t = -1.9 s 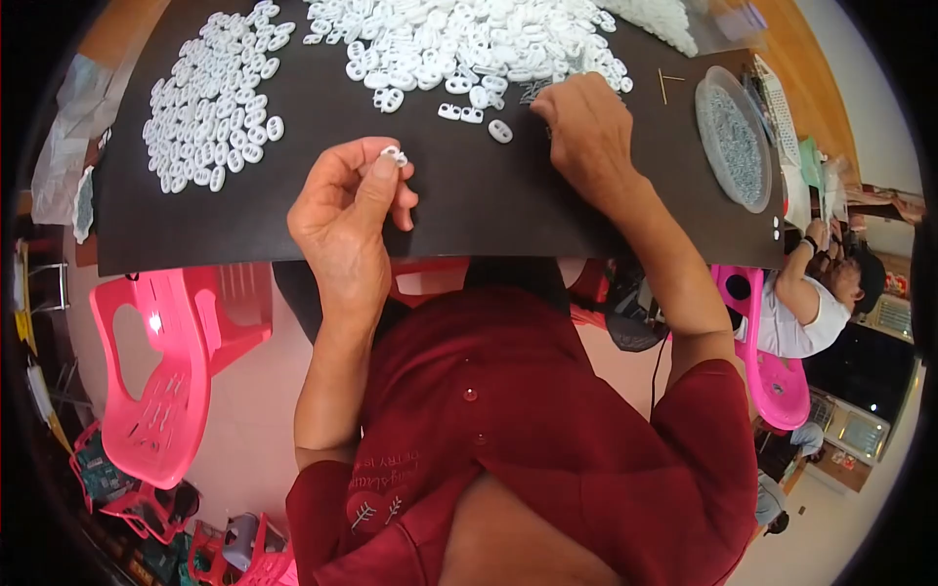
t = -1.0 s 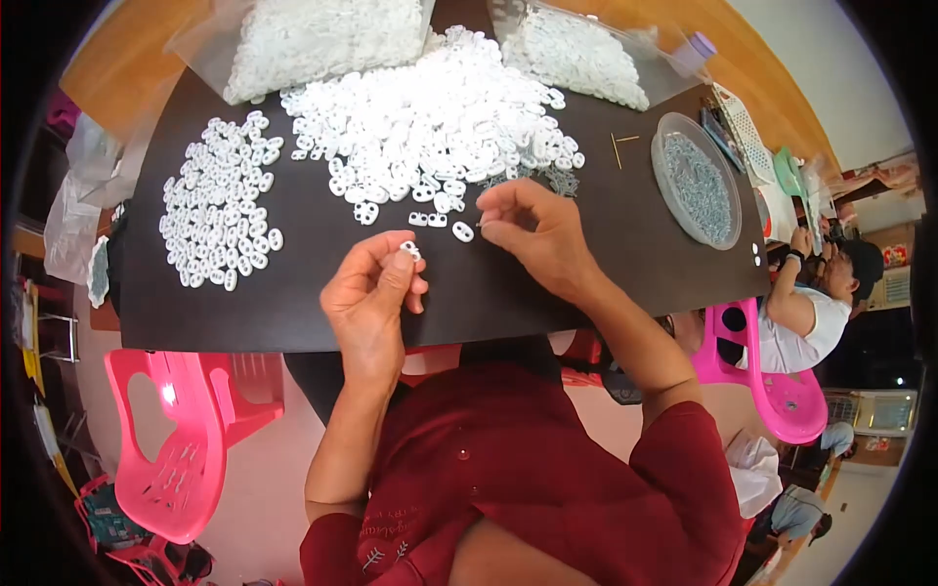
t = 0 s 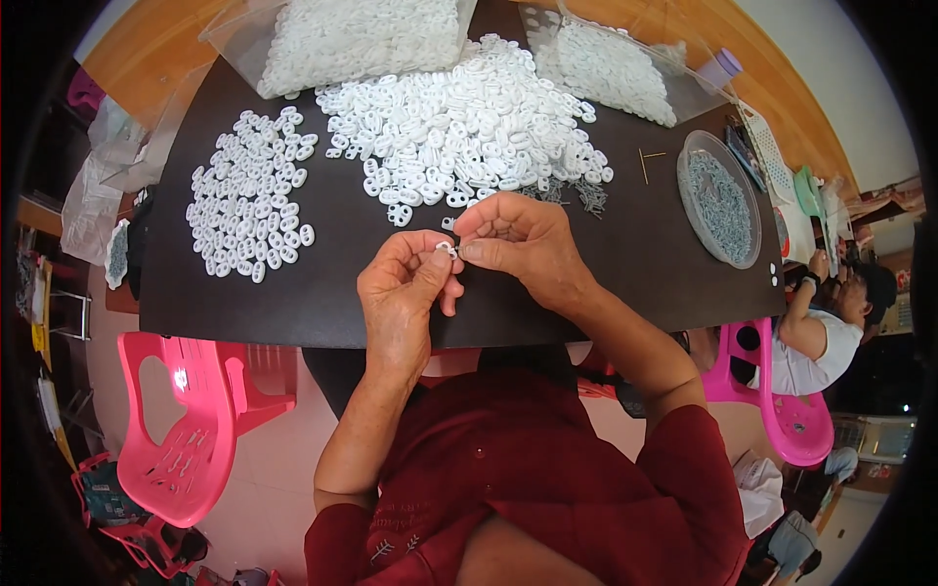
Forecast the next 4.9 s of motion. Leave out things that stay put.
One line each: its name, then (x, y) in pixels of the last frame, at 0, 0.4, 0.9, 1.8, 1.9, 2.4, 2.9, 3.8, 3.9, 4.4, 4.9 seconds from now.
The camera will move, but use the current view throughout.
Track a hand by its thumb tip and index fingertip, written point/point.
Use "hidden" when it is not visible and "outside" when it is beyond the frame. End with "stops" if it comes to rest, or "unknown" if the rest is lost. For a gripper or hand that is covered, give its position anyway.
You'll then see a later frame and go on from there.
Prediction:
white cord lock insert: (446, 251) (444, 253) (443, 253) (437, 253) (437, 255) (425, 250) (426, 250) (432, 246) (428, 246) (426, 251) (425, 258)
white oval cord lock shell: (493, 239) (493, 239) (493, 239) (493, 239) (493, 239) (493, 239) (494, 243) (459, 253) (457, 250) (457, 248) (461, 240)
small metal spring: (457, 251) (454, 251) (452, 250) (443, 246) (442, 246) (436, 244) (438, 246) (442, 242) (438, 240) (435, 245) (432, 250)
left hand: (443, 245)/(449, 244) (445, 249)/(447, 248) (444, 253)/(447, 253) (437, 255)/(438, 252) (437, 256)/(438, 253) (424, 246)/(428, 241) (422, 247)/(426, 243) (424, 242)/(428, 237) (424, 243)/(428, 238) (417, 247)/(423, 242) (420, 255)/(421, 243)
right hand: (468, 249)/(459, 230) (463, 255)/(456, 232) (460, 253)/(456, 230) (456, 248)/(455, 246) (455, 247)/(454, 245) (511, 224)/(505, 214) (489, 255)/(497, 233) (468, 257)/(466, 241) (465, 254)/(462, 238) (461, 251)/(454, 237) (463, 245)/(453, 232)

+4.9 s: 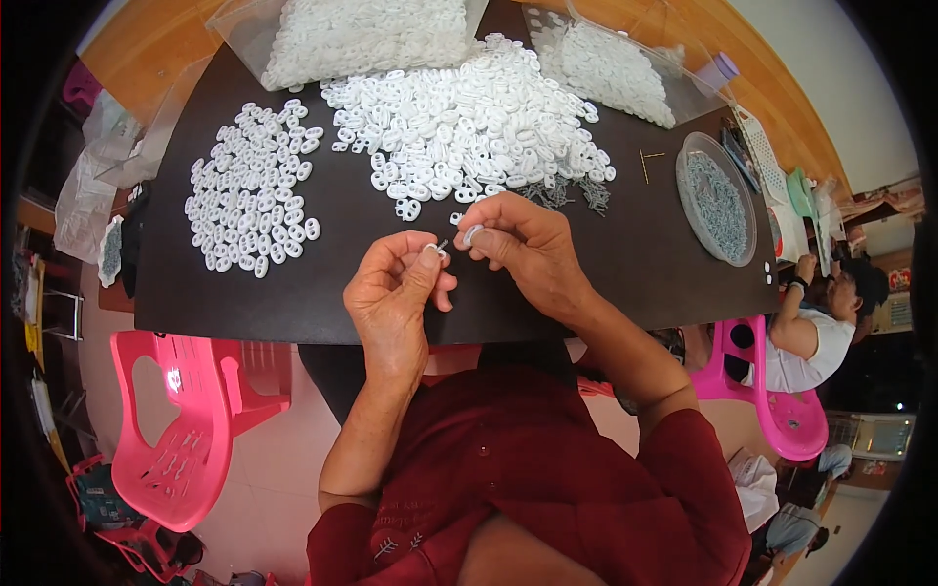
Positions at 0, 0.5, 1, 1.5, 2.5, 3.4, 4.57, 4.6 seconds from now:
white oval cord lock shell: (472, 234) (462, 235) (455, 234) (449, 238) (438, 248) stops
right hand: (473, 240)/(463, 226) (470, 230)/(457, 223) (464, 226)/(452, 223) (458, 232)/(446, 226) (457, 247)/(442, 237) (447, 267)/(442, 237) stops

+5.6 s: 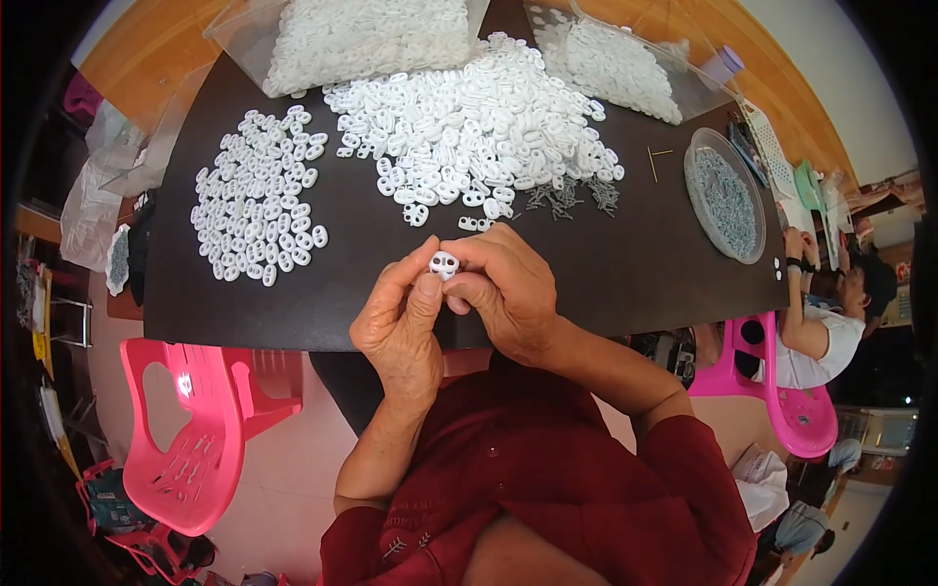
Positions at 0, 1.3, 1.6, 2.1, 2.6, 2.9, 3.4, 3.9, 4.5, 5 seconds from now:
white oval cord lock shell: (444, 262) (442, 276) (436, 277) (512, 223) hidden hidden hidden hidden hidden hidden
white cord lock insert: (467, 223) (467, 223) (467, 223) (467, 223) (467, 223) (471, 224) (489, 237) (511, 252) (486, 257) (485, 252)
left hand: (433, 274)/(428, 242) (429, 291)/(425, 267) (425, 286)/(425, 266) (450, 276)/(438, 241) (421, 247)/(415, 230) (455, 239)/(464, 225) (472, 248)/(467, 245) (512, 259)/(507, 249) (487, 255)/(488, 251) (487, 251)/(488, 245)
right hand: (453, 275)/(451, 244) (446, 284)/(451, 261) (436, 289)/(445, 265) (532, 224)/(532, 213) (678, 53)/(682, 38) (588, 162)/(579, 152) (551, 229)/(548, 218) (520, 267)/(514, 264) (522, 225)/(523, 218) (519, 236)/(525, 233)

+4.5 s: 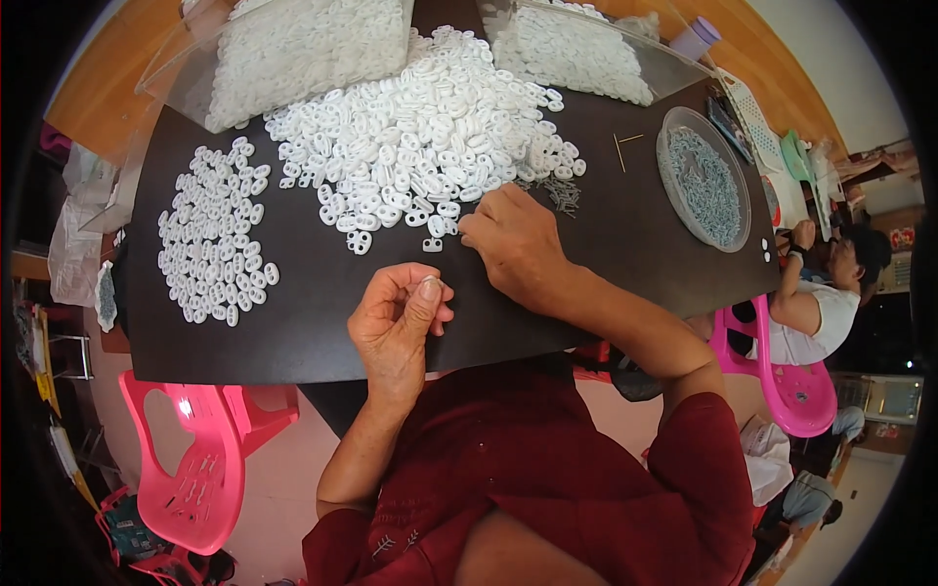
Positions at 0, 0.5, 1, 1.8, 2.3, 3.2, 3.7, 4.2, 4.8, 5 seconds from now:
white cord lock insert: (431, 281) (430, 275) (429, 277) (430, 284) (419, 275) (422, 282) (406, 277) (405, 277) (399, 269) (397, 270)
small metal spring: hidden hidden (442, 278) (439, 279) (431, 274) (423, 273) (418, 272) (418, 271) (408, 260) (406, 261)
left hand: (431, 279)/(434, 273) (431, 275)/(434, 267) (429, 276)/(437, 271) (434, 282)/(438, 280) (422, 274)/(428, 267) (424, 281)/(430, 277) (404, 276)/(409, 268) (401, 277)/(408, 266) (392, 268)/(398, 253) (392, 272)/(396, 251)
right hand: (475, 236)/(474, 229) (467, 253)/(472, 250) (450, 277)/(449, 261) (442, 279)/(443, 265) (446, 274)/(442, 262) (436, 279)/(445, 279) (478, 211)/(471, 199) (453, 210)/(463, 207) (439, 251)/(427, 235) (439, 248)/(423, 236)

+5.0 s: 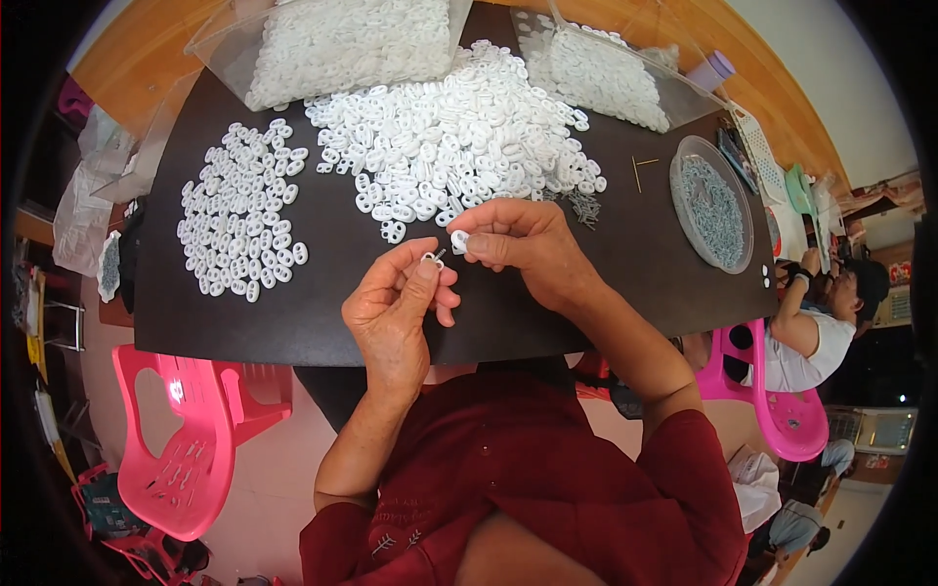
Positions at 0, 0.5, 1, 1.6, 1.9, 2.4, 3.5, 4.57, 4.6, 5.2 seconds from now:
white cord lock insert: (432, 259) (433, 265) (432, 270) (432, 276) (438, 277) (433, 275) stops
small metal spring: (441, 252) (440, 259) (440, 263) (440, 267) (445, 268) (441, 266) (433, 270) (429, 274) (429, 274) hidden
white oval cord lock shell: (460, 242) (452, 253) (457, 262) (457, 255) (459, 258) (451, 255) (440, 257) (433, 264) stops
right hand: (473, 243)/(458, 231) (464, 255)/(459, 239) (463, 265)/(453, 254) (462, 254)/(452, 240) (464, 255)/(454, 247) (460, 253)/(448, 244) (449, 254)/(439, 247) (445, 261)/(434, 254) stops

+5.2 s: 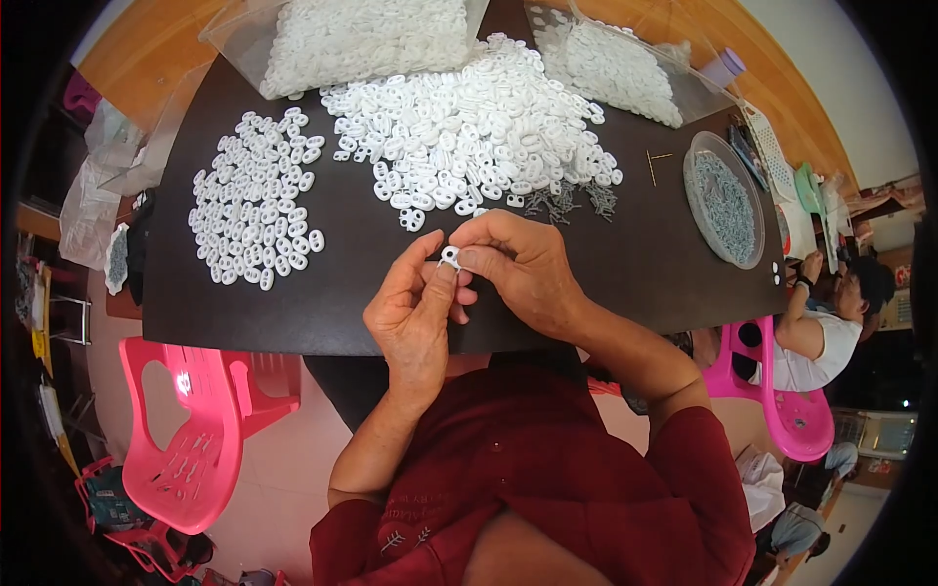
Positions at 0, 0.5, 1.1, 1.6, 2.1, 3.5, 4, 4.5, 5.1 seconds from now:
white cord lock insert: (448, 267) (448, 264) (449, 268) (447, 275) (441, 281) (436, 285) (436, 292) (435, 295) hidden
white oval cord lock shell: (451, 256) (447, 252) (447, 257) (447, 265) (441, 273) (436, 276) (436, 285) (435, 288) (464, 259)
left hand: (447, 265)/(440, 235) (436, 256)/(439, 235) (435, 261)/(436, 241) (435, 277)/(433, 249) (424, 282)/(422, 261) (415, 287)/(420, 269) (414, 293)/(424, 278) (412, 296)/(420, 282) (428, 281)/(428, 251)
right hand: (467, 256)/(457, 248) (461, 268)/(448, 239) (461, 274)/(456, 247) (455, 279)/(453, 246) (451, 281)/(447, 252) (441, 287)/(442, 257) (440, 293)/(442, 265) (439, 292)/(440, 269) (483, 255)/(487, 233)

